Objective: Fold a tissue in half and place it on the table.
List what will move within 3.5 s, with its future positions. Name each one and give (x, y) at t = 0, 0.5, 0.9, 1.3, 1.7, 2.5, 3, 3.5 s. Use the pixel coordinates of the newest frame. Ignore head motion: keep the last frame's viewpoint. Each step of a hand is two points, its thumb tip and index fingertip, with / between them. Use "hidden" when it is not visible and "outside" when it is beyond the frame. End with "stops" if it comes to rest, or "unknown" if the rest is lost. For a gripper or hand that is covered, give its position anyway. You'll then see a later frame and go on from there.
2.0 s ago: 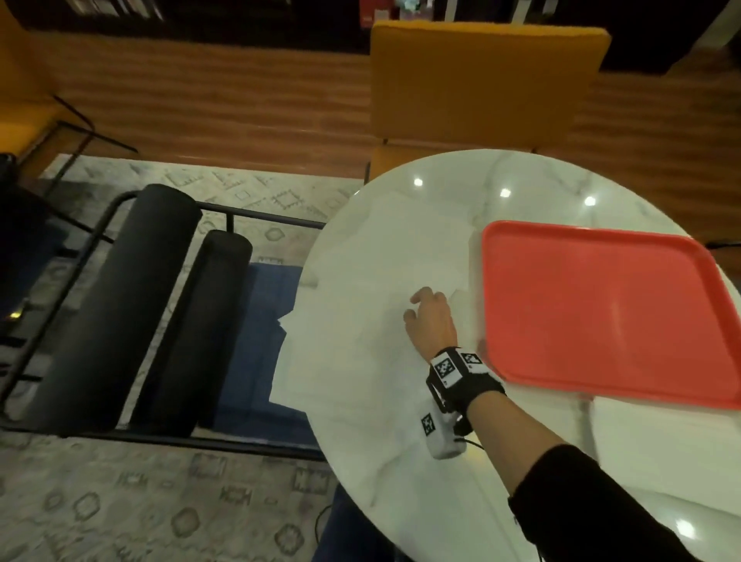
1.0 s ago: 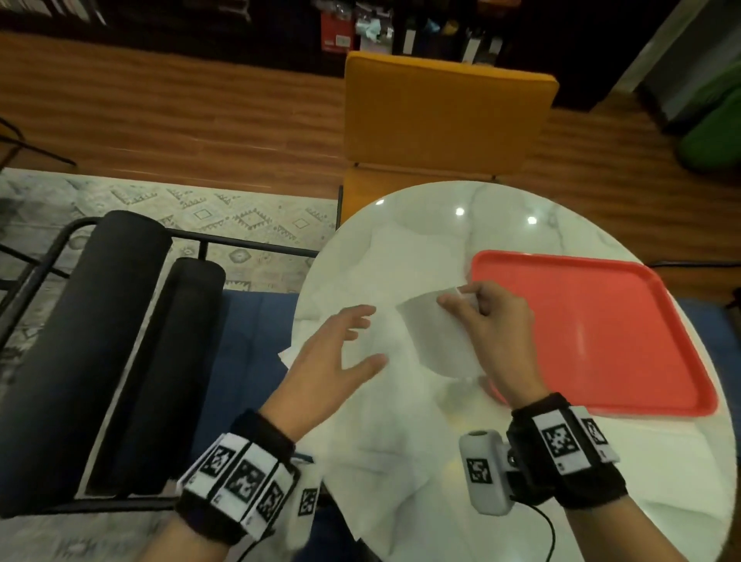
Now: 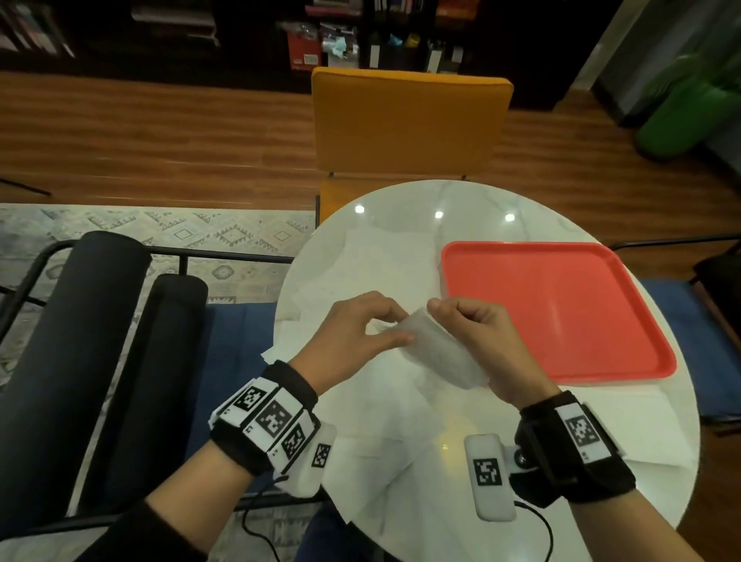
white paper tissue: (440, 350) (413, 350) (403, 312) (446, 309) (424, 360) (365, 403) (369, 414) (366, 391)
left hand: (417, 335)/(414, 322) (411, 304)/(413, 306) (399, 260)/(401, 265) (431, 331)/(431, 290) (407, 349)/(436, 328) (346, 382)/(334, 351) (361, 413)/(335, 375) (345, 384)/(340, 363)
right hand: (433, 301)/(442, 337) (438, 304)/(422, 289) (435, 334)/(415, 310) (451, 301)/(439, 305) (453, 359)/(431, 296) (404, 365)/(412, 341) (399, 395)/(403, 363) (406, 394)/(411, 357)

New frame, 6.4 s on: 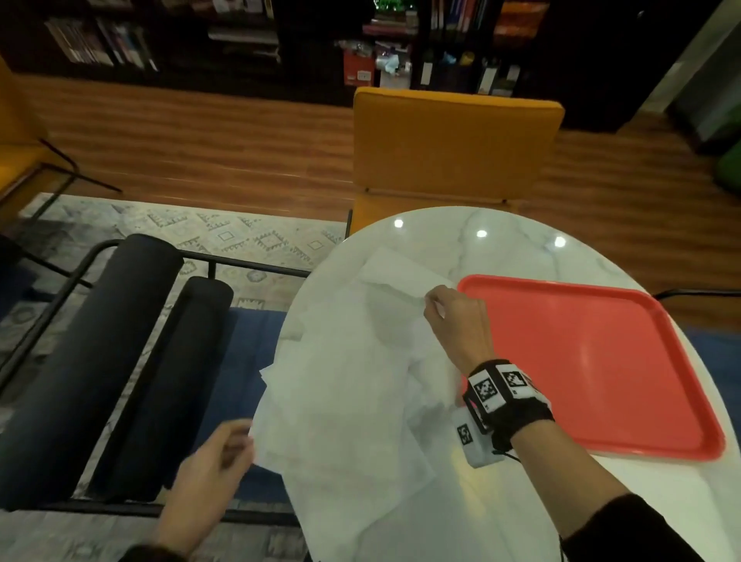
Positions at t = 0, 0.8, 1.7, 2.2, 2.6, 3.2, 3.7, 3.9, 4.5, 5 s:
white paper tissue: hidden (383, 457) (364, 442) (357, 454) (364, 446) (434, 420) (613, 472) (623, 482) (653, 514) (653, 514)

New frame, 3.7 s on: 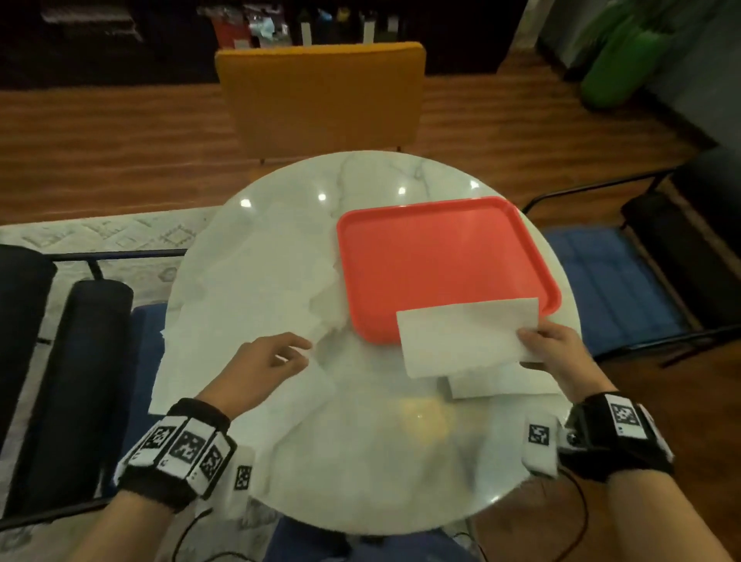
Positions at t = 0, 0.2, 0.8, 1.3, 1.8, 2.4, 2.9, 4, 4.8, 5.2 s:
white paper tissue: (468, 336) (478, 342) (508, 359) stops
white paper tissue: hidden (248, 342) (248, 342) (248, 342) (249, 327) (250, 300) (262, 363) (245, 389) (256, 394) (271, 392)

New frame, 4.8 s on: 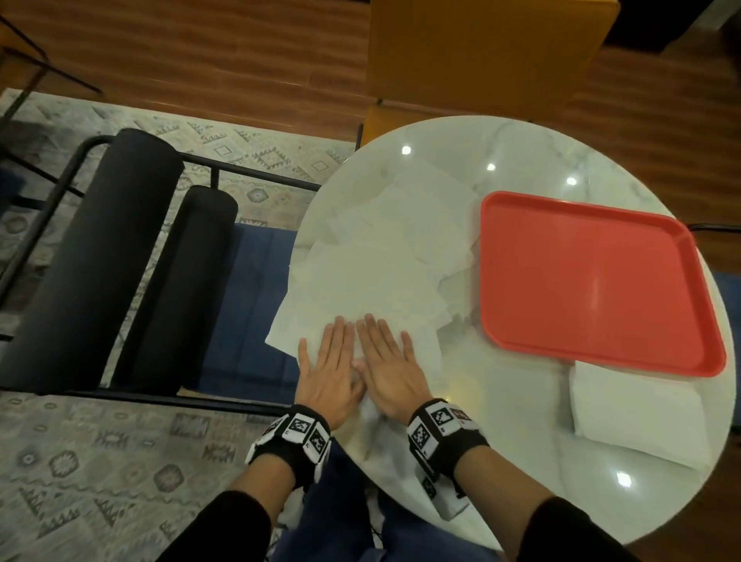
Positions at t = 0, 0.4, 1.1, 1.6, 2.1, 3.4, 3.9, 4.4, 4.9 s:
white paper tissue: (368, 359) (381, 362) (522, 351) (657, 416) stops
white paper tissue: hidden hidden hidden (384, 303) (384, 303) hidden (384, 300) (395, 300) (410, 310)
left hand: (362, 369)/(348, 333) (371, 373)/(345, 338) (496, 336)/(499, 336) (388, 401)/(395, 397) unknown
right hand: (358, 357)/(362, 322) (413, 362)/(416, 326) (531, 350)/(527, 344) (698, 418)/(687, 416) unknown

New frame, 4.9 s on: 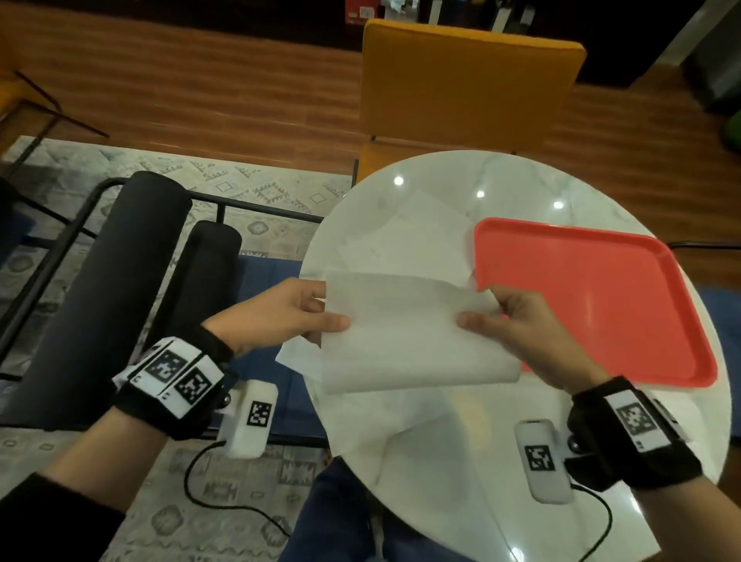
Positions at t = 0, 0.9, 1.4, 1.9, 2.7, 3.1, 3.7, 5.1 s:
white paper tissue: (415, 331) (383, 372) (382, 375) (391, 374) (476, 361) (609, 401) (648, 425) (648, 425)
left hand: (347, 323)/(361, 308) (310, 372)/(333, 374) (365, 386)/(357, 341) (381, 390)/(357, 339) (478, 333)/(482, 342) (567, 359)/(572, 358) unknown
right hand: (462, 319)/(463, 319) (449, 381)/(440, 378) (348, 373)/(352, 338) (422, 375)/(431, 342) (512, 374)/(513, 371) (691, 419)/(671, 401) unknown

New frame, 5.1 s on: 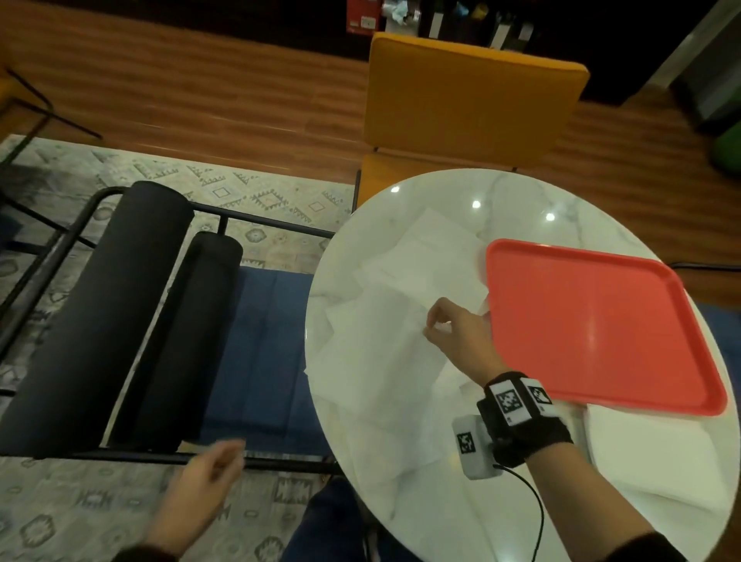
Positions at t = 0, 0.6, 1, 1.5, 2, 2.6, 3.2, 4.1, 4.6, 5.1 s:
white paper tissue: hidden (453, 350) (449, 404) (421, 392) (413, 418) (405, 417) (420, 417) (667, 461) (675, 468) (675, 468)

